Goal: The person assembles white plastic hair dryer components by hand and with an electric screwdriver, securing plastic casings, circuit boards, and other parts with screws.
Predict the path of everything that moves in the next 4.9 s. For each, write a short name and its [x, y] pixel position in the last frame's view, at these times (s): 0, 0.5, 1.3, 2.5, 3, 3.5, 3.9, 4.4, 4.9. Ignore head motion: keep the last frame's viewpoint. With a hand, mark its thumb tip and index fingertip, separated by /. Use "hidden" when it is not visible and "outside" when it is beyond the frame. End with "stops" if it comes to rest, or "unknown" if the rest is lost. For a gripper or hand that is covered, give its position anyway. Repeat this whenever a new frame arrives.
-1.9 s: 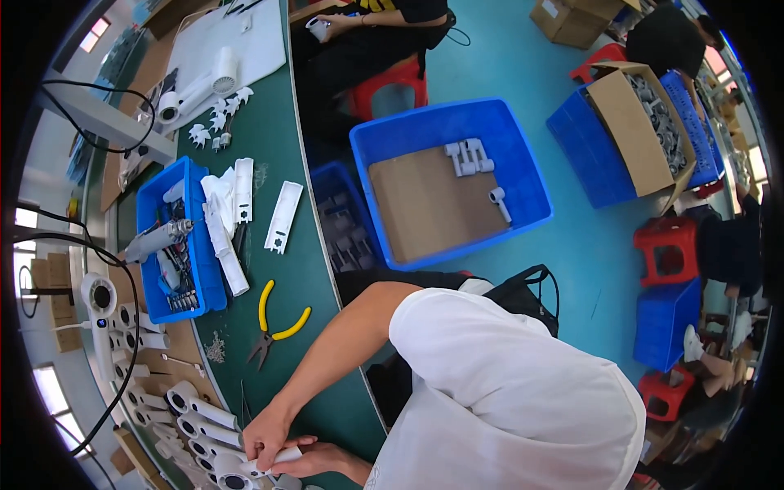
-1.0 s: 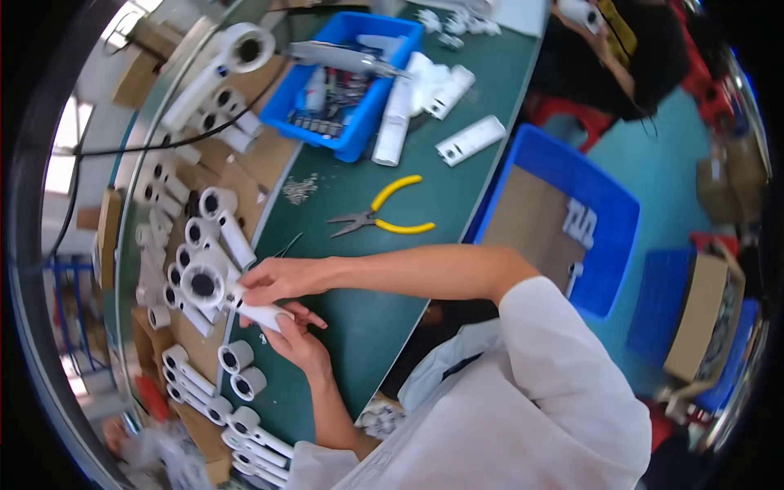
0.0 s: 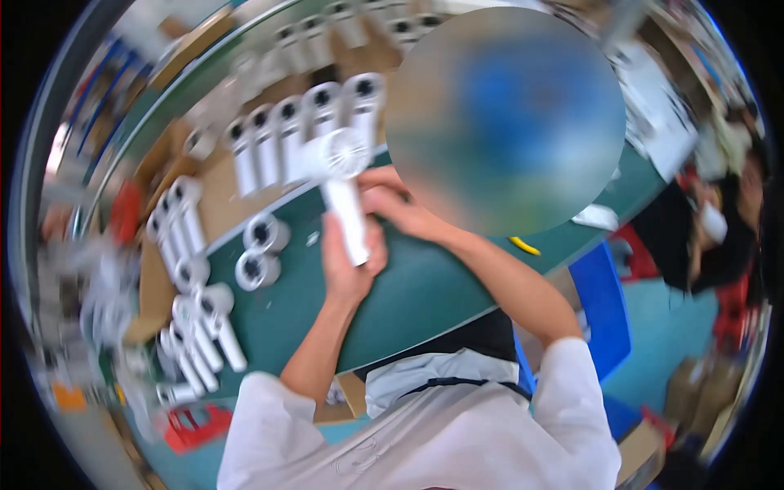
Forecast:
white hair dryer body: [342, 190] [338, 195] [347, 203] [363, 188] [363, 185] [264, 188] [317, 190] [299, 173] [286, 186]
grey electric screwdriver: [544, 80] [544, 80] [544, 80] [544, 80] [544, 80] [544, 80] [541, 72] [567, 88] [517, 95]
left hand: [322, 216]/[364, 215] [323, 216]/[364, 210] [352, 223]/[373, 223] [384, 230]/[386, 216] [393, 234]/[372, 206] [271, 174]/[251, 152] [357, 177]/[337, 163] [341, 156]/[327, 145] [329, 169]/[319, 158]
right hand: [370, 196]/[361, 176] [373, 199]/[358, 159] [363, 195]/[341, 210] [373, 204]/[351, 197] [375, 188]/[352, 179] [419, 149]/[405, 153] [543, 88]/[559, 76] [586, 81]/[558, 66] [550, 94]/[488, 81]

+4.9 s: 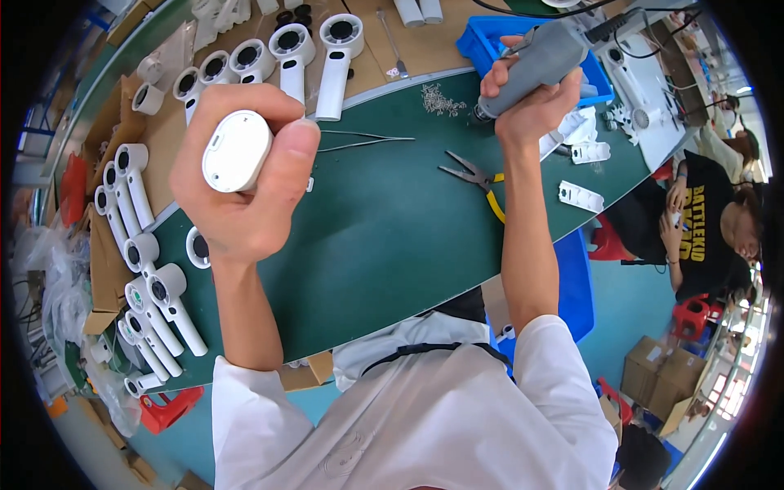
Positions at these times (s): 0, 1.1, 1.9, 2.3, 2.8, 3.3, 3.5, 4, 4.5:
white hair dryer body: [239, 152] [286, 187] [276, 176] [273, 185] [264, 184] [346, 171] [347, 182] [285, 38] [283, 0]
grey electric screwdriver: [539, 64] [613, 84] [598, 146] [599, 146] [595, 151] [681, 126] [592, 62] [559, 54] [559, 54]
left hand: [302, 127]/[289, 110] [363, 157]/[357, 139] [405, 203]/[337, 142] [409, 206]/[327, 156] [403, 205]/[318, 152] [398, 201]/[362, 130] [382, 215]/[368, 131] [195, 73]/[201, 57] [207, 77]/[286, 47]

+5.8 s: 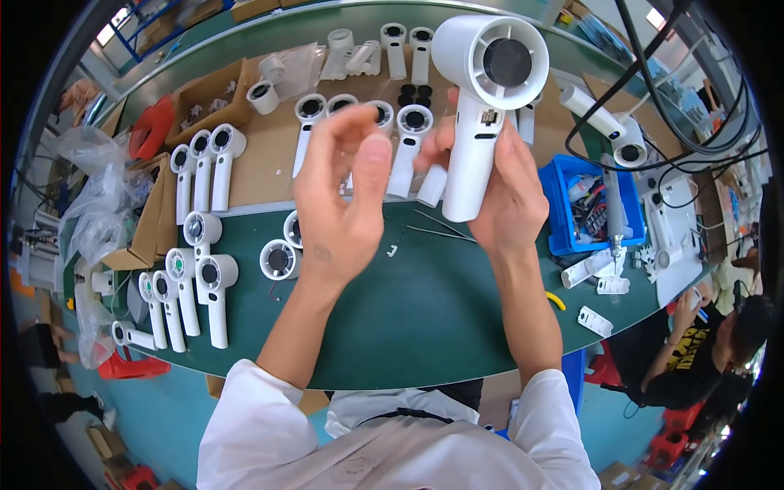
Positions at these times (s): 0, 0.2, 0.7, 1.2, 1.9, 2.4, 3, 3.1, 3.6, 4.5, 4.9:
white hair dryer body: [481, 113] [430, 143] [412, 154] [410, 152] [287, 151] [302, 402] [195, 380] [285, 431] [399, 133] [409, 144] [458, 130]
left hand: [402, 162]/[384, 120] [360, 130]/[353, 81] [359, 128]/[367, 87] [362, 126]/[370, 91] [282, 234]/[319, 137] outside outside/[163, 456] outside [370, 128]/[409, 120] [378, 131]/[398, 159] [397, 235]/[387, 226]
right hand: [511, 134]/[454, 94] [470, 145]/[405, 133] [446, 150]/[386, 148] [446, 154]/[389, 149] [416, 159]/[385, 163] [411, 151]/[382, 163] [392, 158]/[369, 166] [386, 171]/[366, 177] [432, 149]/[390, 162] [437, 150]/[387, 155] [492, 139]/[435, 127]

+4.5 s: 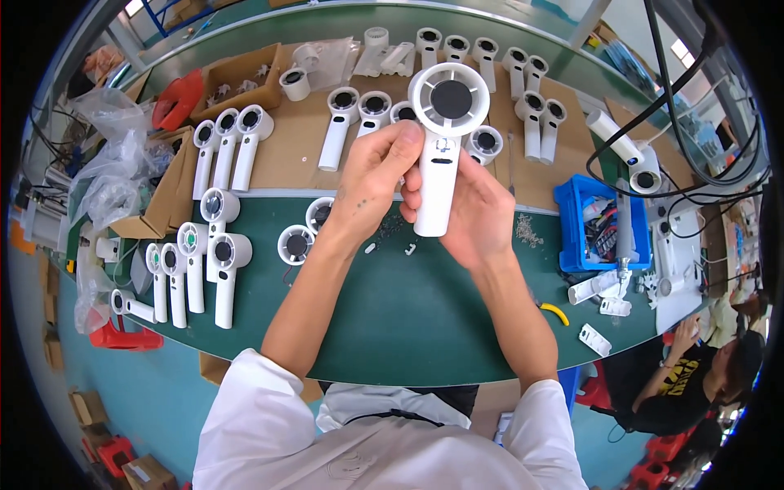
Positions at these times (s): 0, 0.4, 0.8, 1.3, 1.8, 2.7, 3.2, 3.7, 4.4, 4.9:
white hair dryer body: [443, 142] [490, 135] [475, 197] [432, 217] [427, 218] [427, 217] [420, 221] [422, 219] [427, 221] [432, 224]
small white plastic button piece: [410, 249] [418, 243] [425, 238] [414, 228] [414, 227] [413, 224] [422, 231] [424, 232] hidden hidden
left hand: [417, 125]/[432, 155] [417, 230]/[407, 221] [423, 246]/[421, 240] [405, 230]/[407, 219] [405, 229]/[410, 223] [407, 227]/[410, 215] [414, 233]/[422, 226] [415, 238]/[418, 227] stops
right hand: [469, 151]/[422, 150] [521, 147]/[469, 129] [496, 205]/[452, 194] [452, 221]/[411, 220] [449, 222]/[414, 233] [448, 221]/[415, 237] [441, 224]/[412, 237] [441, 224]/[412, 235] [439, 232]/[418, 221] [429, 241]/[422, 220]

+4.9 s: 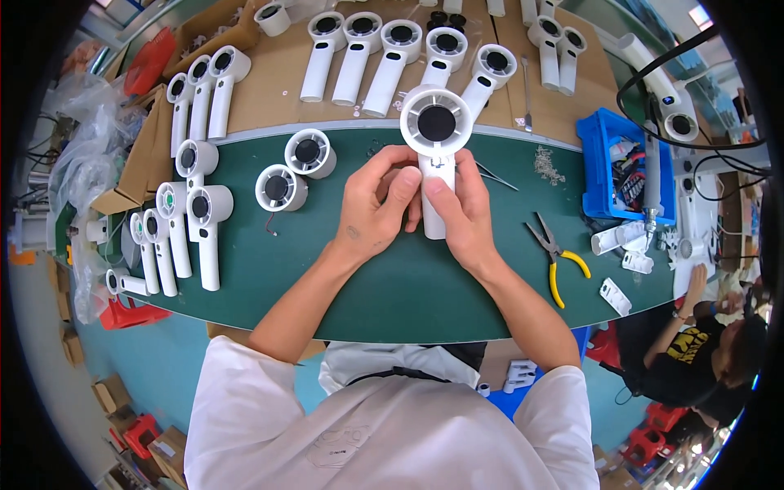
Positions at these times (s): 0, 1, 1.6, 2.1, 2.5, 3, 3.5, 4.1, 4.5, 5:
white hair dryer body: [436, 157] [444, 156] [441, 155] [440, 154] [438, 153] [438, 152] [439, 156] [412, 169] [408, 169] [404, 156]

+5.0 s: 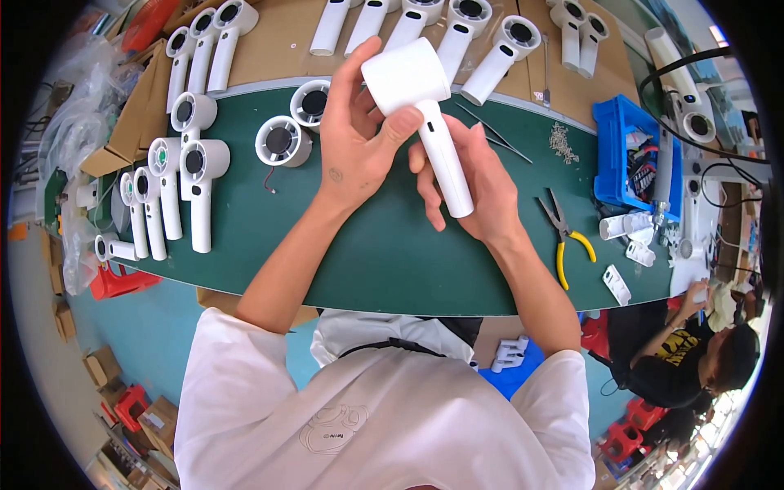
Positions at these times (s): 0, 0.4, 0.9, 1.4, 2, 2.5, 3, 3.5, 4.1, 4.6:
white hair dryer body: [423, 116] [394, 83] [427, 101] [427, 101] [411, 97] [448, 91] [437, 92] [396, 97] [355, 94] [501, 173]
left hand: [421, 115]/[375, 45] [385, 97]/[316, 53] [422, 131]/[359, 79] [417, 128]/[356, 81] [394, 102]/[357, 59] [431, 128]/[438, 97] [433, 138]/[438, 102] [410, 128]/[410, 99] [360, 101]/[371, 84] [466, 154]/[481, 152]
right hand: [484, 119]/[414, 117] [483, 127]/[451, 101] [500, 124]/[513, 80] [486, 128]/[508, 88] [425, 159]/[433, 114] [470, 140]/[421, 117] [440, 153]/[422, 120] [407, 165]/[411, 120] [412, 145]/[414, 111] [526, 229]/[533, 201]

